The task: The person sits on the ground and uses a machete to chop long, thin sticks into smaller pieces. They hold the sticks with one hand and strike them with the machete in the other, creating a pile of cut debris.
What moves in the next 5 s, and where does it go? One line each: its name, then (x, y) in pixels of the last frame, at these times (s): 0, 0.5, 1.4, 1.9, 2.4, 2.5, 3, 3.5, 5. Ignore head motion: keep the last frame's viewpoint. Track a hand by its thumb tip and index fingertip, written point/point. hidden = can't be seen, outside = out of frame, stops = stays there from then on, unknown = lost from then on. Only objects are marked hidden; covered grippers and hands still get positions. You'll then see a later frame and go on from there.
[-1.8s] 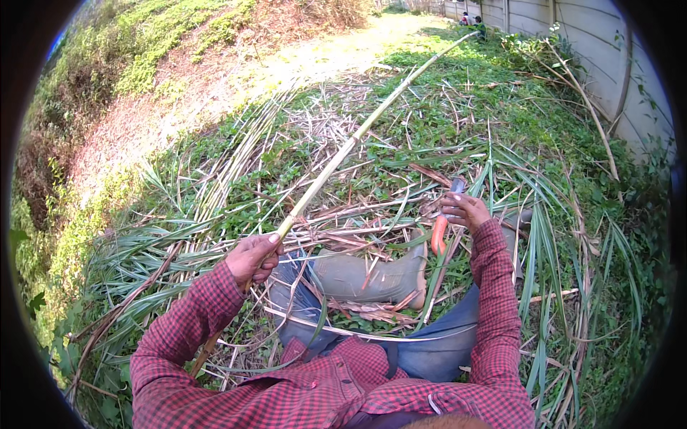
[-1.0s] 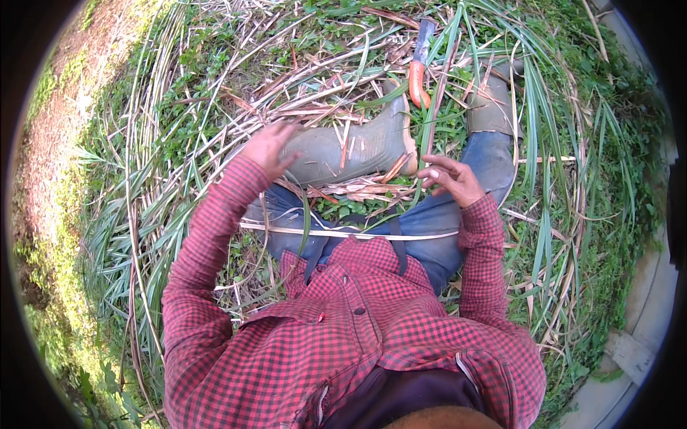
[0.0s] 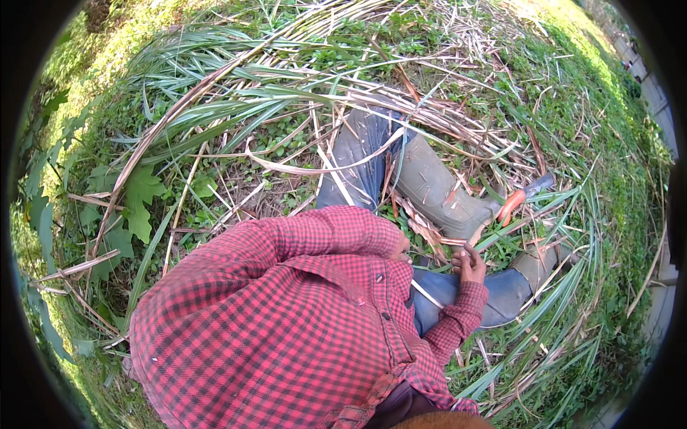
dry brown cane stalk: (145, 145) (138, 150) (85, 147) hidden hidden hidden hidden hidden hidden
bundle of leafy cane stalks: (531, 375) (531, 375) (531, 375) (531, 375) outside outside (460, 421) outside (457, 427)
left hand: (404, 259)/(392, 251) (203, 88)/(196, 85) (82, 174)/(79, 178) outside (423, 139)/(451, 130) (417, 132)/(444, 123) (418, 140)/(442, 128) (441, 149)/(467, 138) (462, 261)/(486, 260)
right hand: (463, 253)/(465, 246) (464, 251)/(466, 245) (459, 253)/(459, 247) (500, 272)/(502, 267) (465, 420)/(466, 424) (451, 428)/outside (448, 424)/outside outside outside

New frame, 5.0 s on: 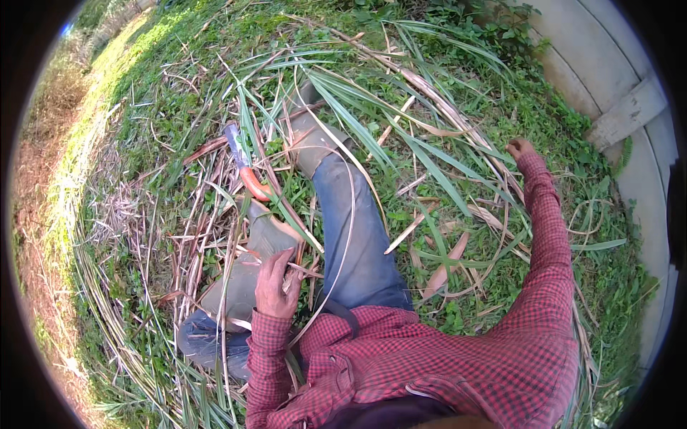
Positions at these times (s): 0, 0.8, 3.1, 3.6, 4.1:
bundle of leafy cane stalks: (505, 177) (491, 168) hidden hidden outside
left hand: (297, 275)/(290, 251) (262, 296)/(247, 277) outside unknown
right hand: (507, 146)/(511, 142) (493, 186)/(505, 179) unknown

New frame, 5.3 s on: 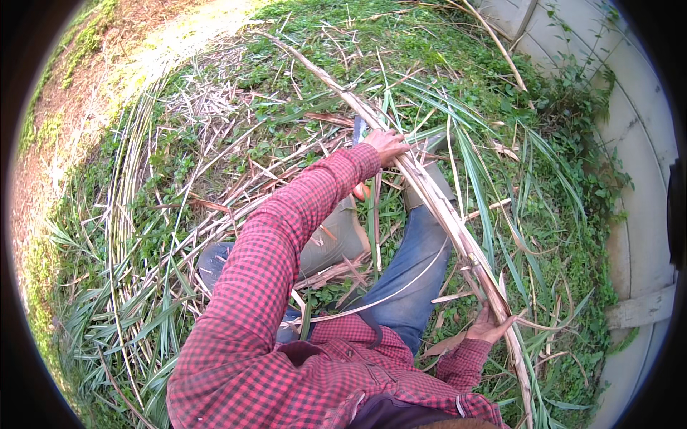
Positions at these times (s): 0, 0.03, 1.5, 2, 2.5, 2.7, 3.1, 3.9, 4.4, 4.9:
machete with orange handle: (359, 134) (359, 134) (359, 134) (359, 134) (359, 134) (359, 134) (359, 134) (355, 161) (363, 151) (349, 169)
bundle of leafy cane stalks: (456, 231) (459, 228) (595, 174) (596, 93) hidden hidden (98, 306) (204, 296) (206, 264) (206, 332)
left hand: (394, 162)/(404, 149) (394, 159)/(402, 146) (452, 140)/(446, 126) unknown
right hand: (517, 315)/(508, 302) (520, 312)/(510, 299) (641, 239)/(640, 224) unknown

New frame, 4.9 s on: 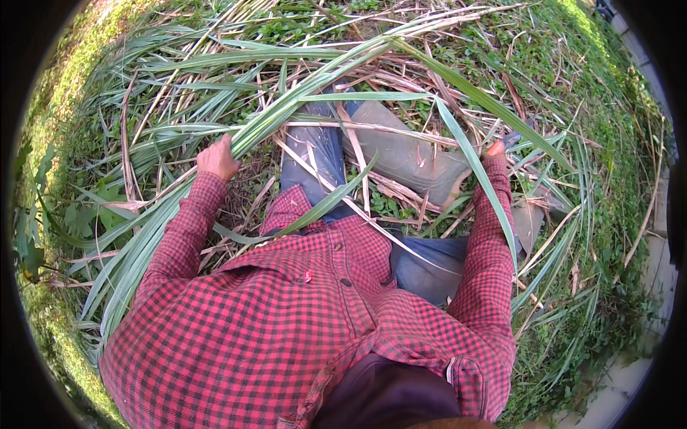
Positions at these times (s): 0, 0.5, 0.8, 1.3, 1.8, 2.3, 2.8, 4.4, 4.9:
machete with orange handle: (505, 143) (551, 156) (585, 207) (582, 199) (578, 194) (536, 164) (541, 181) (526, 196) (546, 206)
bundle of leafy cane stalks: (252, 131) (270, 91) (268, 104) (235, 98) (256, 92) (252, 46) (245, 10) (221, 141) (194, 175)
left hand: (236, 162)/(226, 144) (267, 105)/(260, 89) (273, 127)/(267, 81) (221, 103)/(224, 78) (245, 117)/(226, 96) (213, 77)/(206, 61) (196, 29)/(189, 15) (71, 102)/(72, 93) (189, 198)/(175, 182)
right hand: (483, 142)/(486, 146) (535, 160)/(532, 163) (548, 219)/(559, 214) (547, 230)/(558, 221) (539, 230)/(549, 219) (521, 228)/(532, 216) (522, 208)/(519, 203) (493, 221)/(497, 211) (512, 226)/(517, 218)

